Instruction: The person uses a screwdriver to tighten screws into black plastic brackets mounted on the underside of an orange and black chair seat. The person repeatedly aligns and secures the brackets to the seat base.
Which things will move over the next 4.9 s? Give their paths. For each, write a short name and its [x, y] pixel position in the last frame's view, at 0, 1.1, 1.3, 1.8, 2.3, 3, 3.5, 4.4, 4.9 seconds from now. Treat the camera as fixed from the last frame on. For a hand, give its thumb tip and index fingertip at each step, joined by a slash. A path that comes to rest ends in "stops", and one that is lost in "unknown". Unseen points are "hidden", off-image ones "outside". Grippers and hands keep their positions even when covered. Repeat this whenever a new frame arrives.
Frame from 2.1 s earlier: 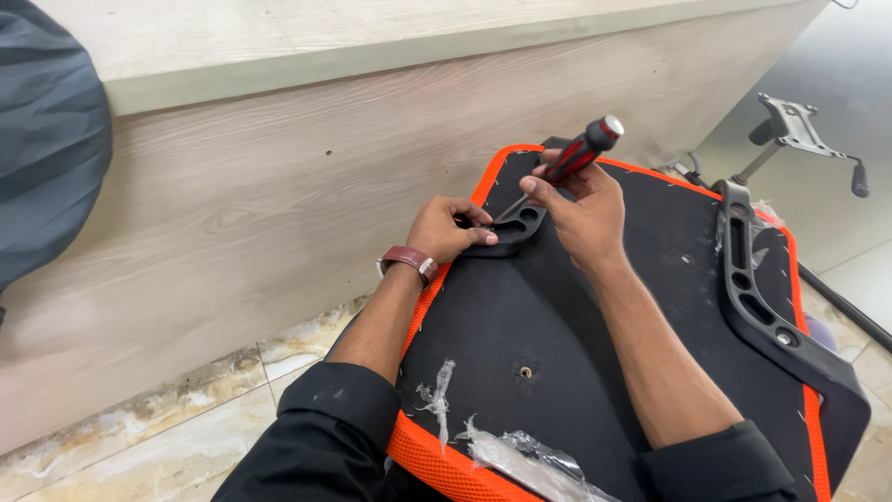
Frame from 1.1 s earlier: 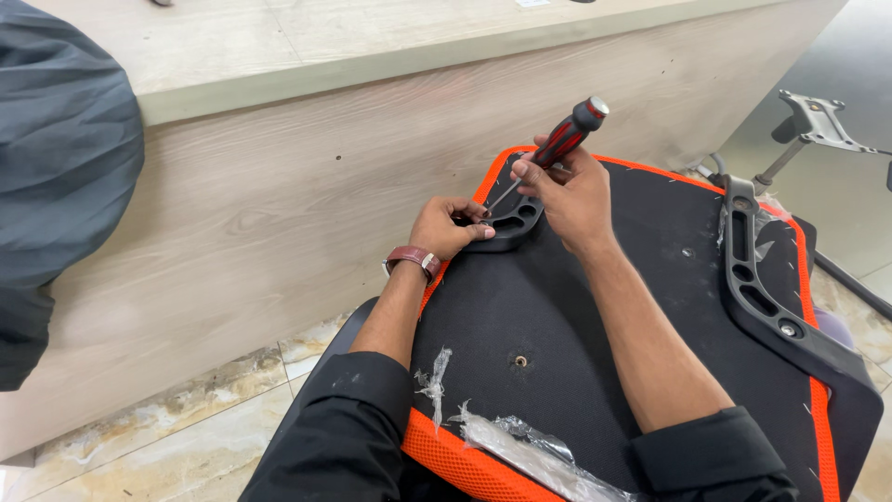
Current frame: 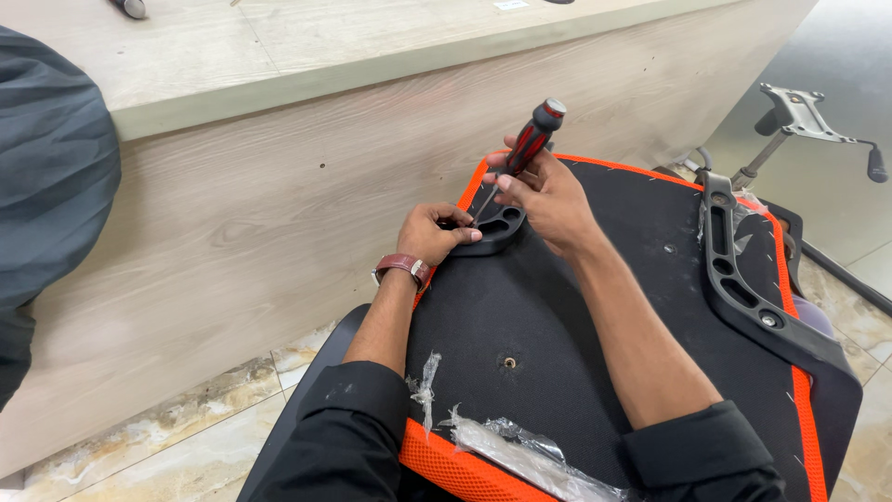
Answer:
red and black screwdriver: [517, 159] [508, 163] [504, 160] [485, 158] [498, 156] [501, 160] [505, 161] [548, 154] [488, 218]
black plastic armrest bracket: [510, 216] [506, 223] [500, 226] [496, 235] [502, 224] [505, 223] [505, 223] [507, 213] [524, 190]
right hand: [503, 179]/[509, 142] [489, 176]/[499, 140] [480, 179]/[496, 146] [475, 183]/[488, 138] [483, 184]/[491, 139] [488, 181]/[492, 145] [482, 185]/[491, 142] [518, 158]/[526, 146] [467, 229]/[475, 218]

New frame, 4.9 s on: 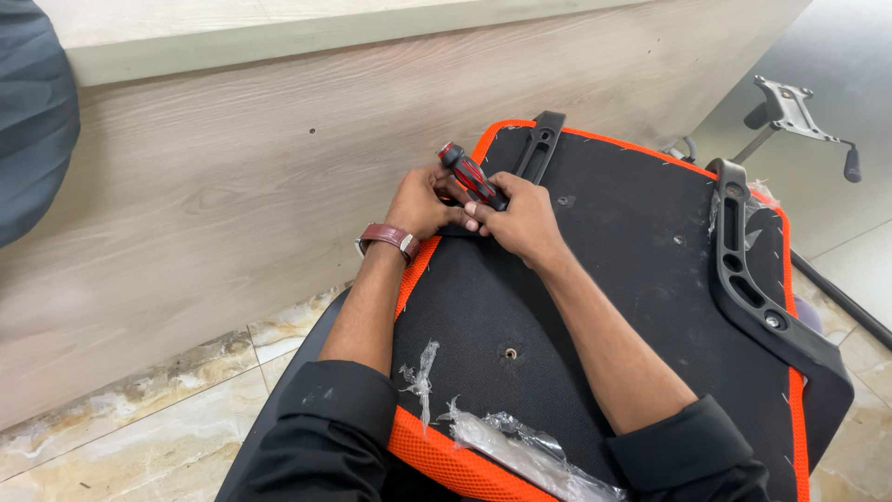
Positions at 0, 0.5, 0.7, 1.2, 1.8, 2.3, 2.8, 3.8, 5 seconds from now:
red and black screwdriver: [491, 195] [495, 189] [507, 182] [550, 172] [564, 164] [550, 171] [549, 176] [540, 174] [535, 174]
black plastic armrest bracket: [530, 167] [534, 163] [532, 159] [511, 194] [513, 177] stops
small metal screw: [473, 208] [472, 209] [476, 202] [512, 187] [526, 182] [507, 189] [507, 189] [502, 189] [493, 188]
left hand: [471, 224]/[469, 184] [454, 193]/[450, 192] [462, 201]/[431, 211] [467, 196]/[445, 207] [432, 226]/[428, 195] [448, 223]/[444, 191] [454, 227]/[444, 193] [452, 228]/[445, 189] [460, 223]/[447, 183]
right hand: [468, 206]/[477, 195] [468, 203]/[477, 197] [481, 196]/[488, 189] [523, 182]/[530, 177] [532, 175]/[541, 167] [518, 182]/[525, 173] [518, 180]/[525, 176] [511, 182]/[517, 177] [505, 182]/[512, 177]

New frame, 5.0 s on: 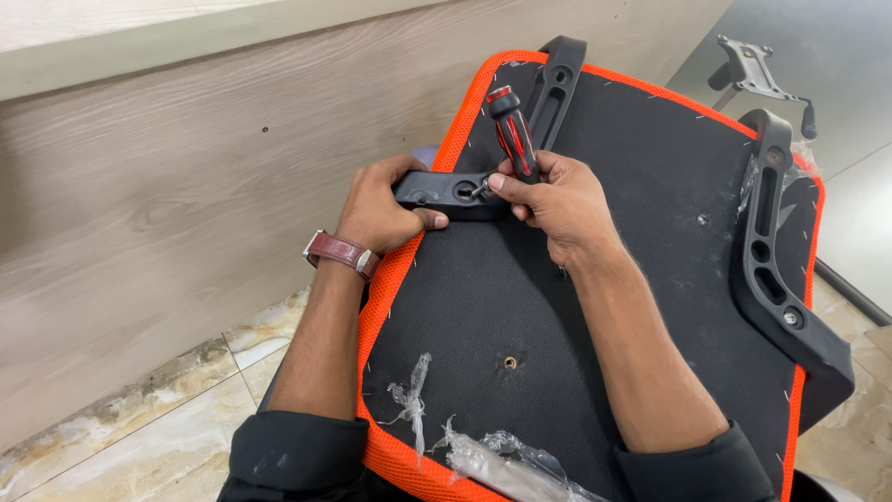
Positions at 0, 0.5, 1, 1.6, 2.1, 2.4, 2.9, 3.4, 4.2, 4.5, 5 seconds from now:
red and black screwdriver: [527, 170] [506, 169] [503, 166] [499, 166] [494, 172] [519, 135] [519, 125] [511, 112] [503, 117] [508, 112] [497, 113]
black plastic armrest bracket: [505, 170] [526, 144] [491, 197] [479, 203] [523, 144] [512, 179] [505, 187] [505, 186] [492, 194] [491, 191] [483, 199]
small metal screw: [479, 188] [466, 191] [465, 193] [465, 194] [463, 198] stops
left hand: [443, 226]/[426, 181] [442, 227]/[426, 184] [440, 229]/[426, 185] [438, 228]/[425, 186] [466, 201]/[459, 183] [459, 201]/[460, 188] [456, 207]/[456, 196] stops
right hand: [492, 181]/[500, 174] [471, 183]/[484, 180] [470, 192]/[479, 179] [470, 192]/[481, 175] [464, 193]/[476, 189] [510, 154]/[509, 118] [498, 141]/[517, 98] [489, 129]/[510, 87] [479, 131]/[502, 98] [482, 124]/[509, 95] [476, 124]/[500, 96]

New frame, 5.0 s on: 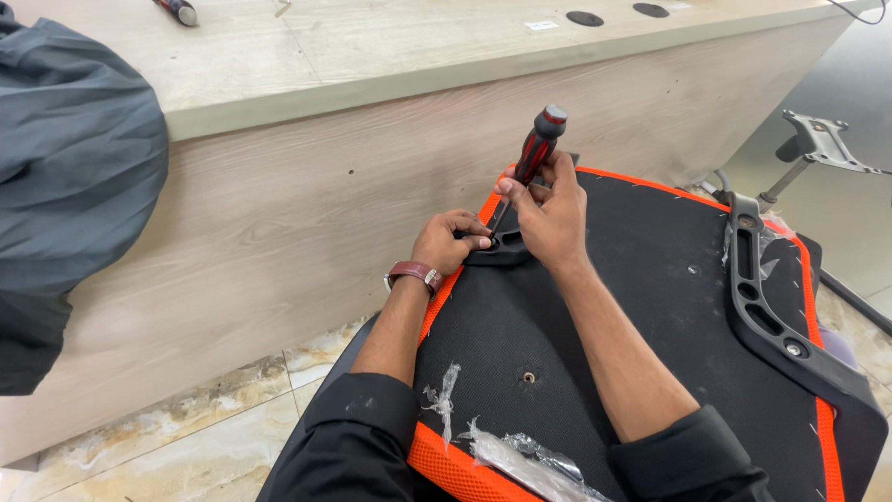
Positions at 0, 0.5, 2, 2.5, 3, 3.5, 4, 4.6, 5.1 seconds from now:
red and black screwdriver: [525, 170] [532, 170] [524, 175] [527, 178] [529, 176] [532, 178] [530, 176] [506, 181] [492, 177]
right hand: [509, 178]/[528, 158] [515, 175]/[534, 156] [505, 187]/[521, 162] [512, 196]/[521, 164] [510, 188]/[525, 165] [514, 195]/[523, 169] [504, 191]/[519, 172] [484, 205]/[501, 183] [485, 205]/[491, 168]

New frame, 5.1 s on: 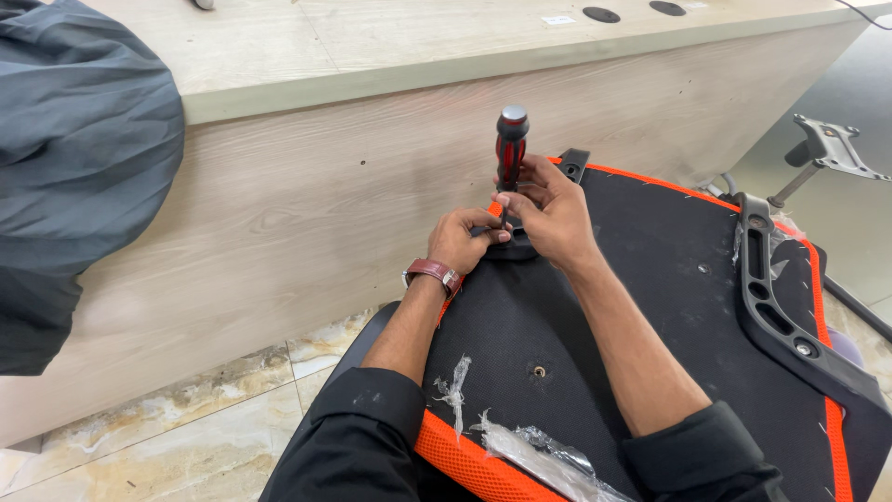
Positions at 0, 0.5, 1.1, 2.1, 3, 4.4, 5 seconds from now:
red and black screwdriver: [509, 170] [516, 170] [500, 180] [527, 168] [516, 173] [511, 172] [520, 170]
left hand: [509, 236]/[509, 229] [507, 232]/[509, 228] [503, 231]/[505, 227] [510, 222]/[502, 215] [498, 218]/[511, 218] [513, 216]/[518, 215] [507, 220]/[513, 218]
right hand: [501, 198]/[508, 161] [514, 204]/[508, 163] [500, 209]/[494, 167] [506, 188]/[527, 160] [509, 190]/[508, 155] [494, 194]/[506, 172] [516, 199]/[516, 165]

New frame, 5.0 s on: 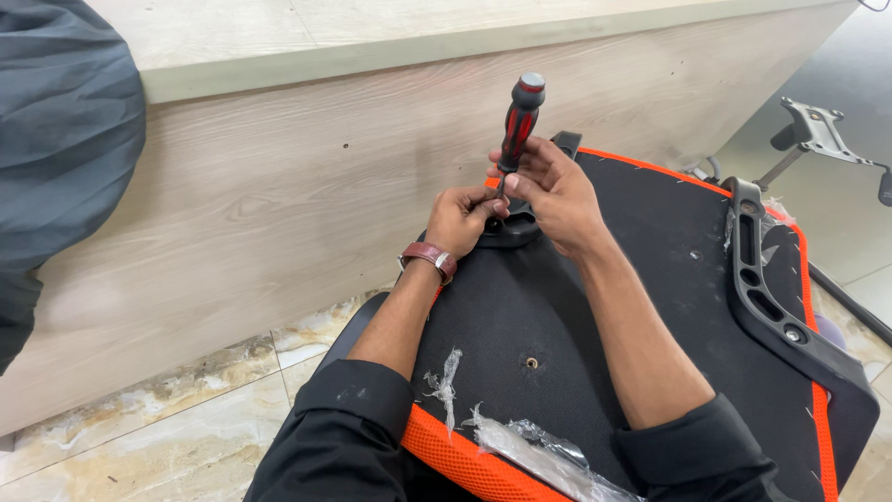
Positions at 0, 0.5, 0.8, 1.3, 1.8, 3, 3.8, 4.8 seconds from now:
red and black screwdriver: [511, 151] [517, 152] [515, 153] [524, 156] [523, 157] [527, 163] [526, 153] [521, 156]
left hand: [498, 204]/[503, 201] [500, 204]/[506, 201] [507, 212]/[498, 210] [508, 215]/[507, 201] [508, 219]/[505, 207] [505, 210]/[501, 209] stops

